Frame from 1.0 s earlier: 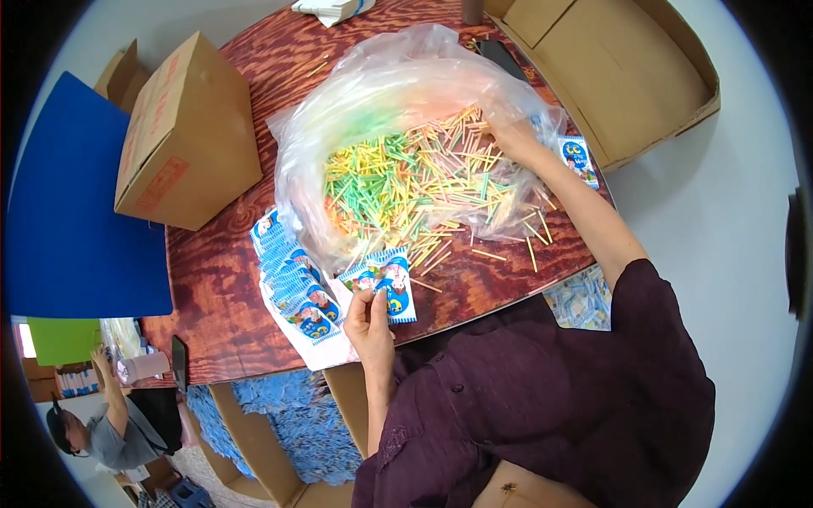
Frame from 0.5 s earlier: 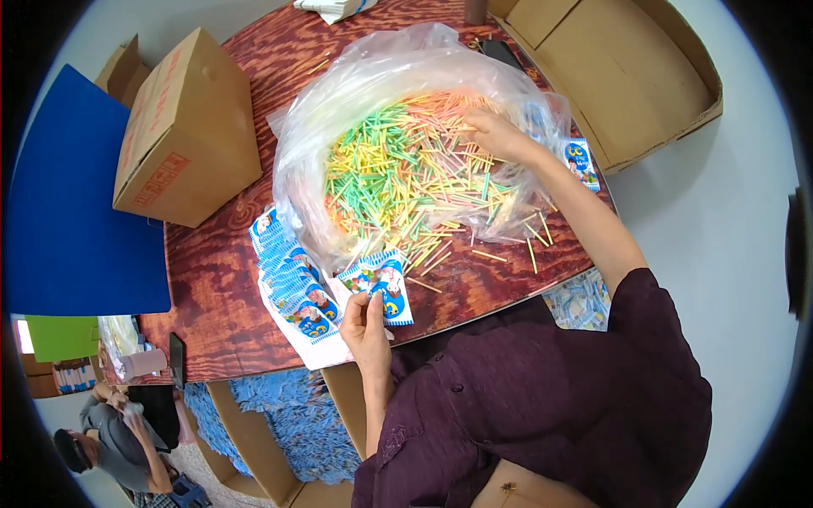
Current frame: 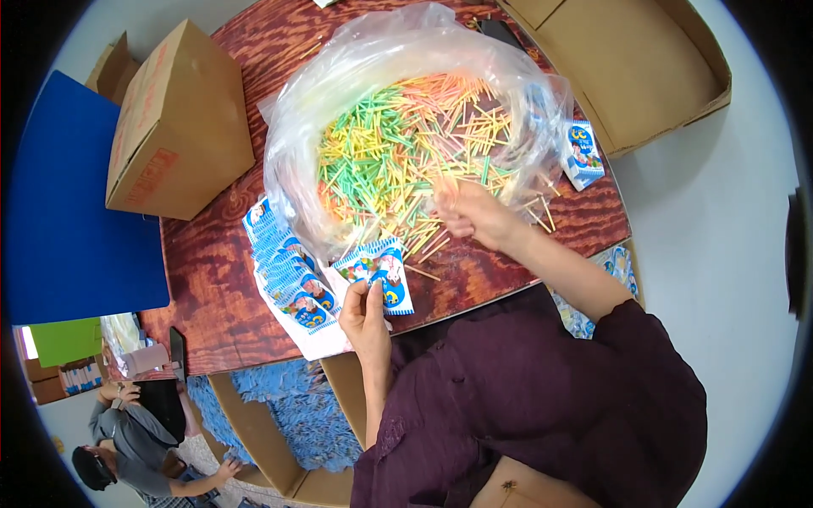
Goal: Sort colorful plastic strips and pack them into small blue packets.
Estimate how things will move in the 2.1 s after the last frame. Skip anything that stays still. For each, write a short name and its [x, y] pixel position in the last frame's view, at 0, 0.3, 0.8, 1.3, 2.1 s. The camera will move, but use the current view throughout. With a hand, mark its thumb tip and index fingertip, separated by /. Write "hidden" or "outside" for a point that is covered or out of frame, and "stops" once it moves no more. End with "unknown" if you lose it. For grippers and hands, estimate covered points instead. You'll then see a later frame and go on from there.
bunch of colorful plastic strips: [443, 198] [445, 240] [451, 259] [452, 264] [446, 275]
right hand: [442, 195]/[447, 206] [439, 241]/[441, 250] [431, 265]/[436, 267] [432, 273]/[436, 271] [432, 285]/[434, 281]

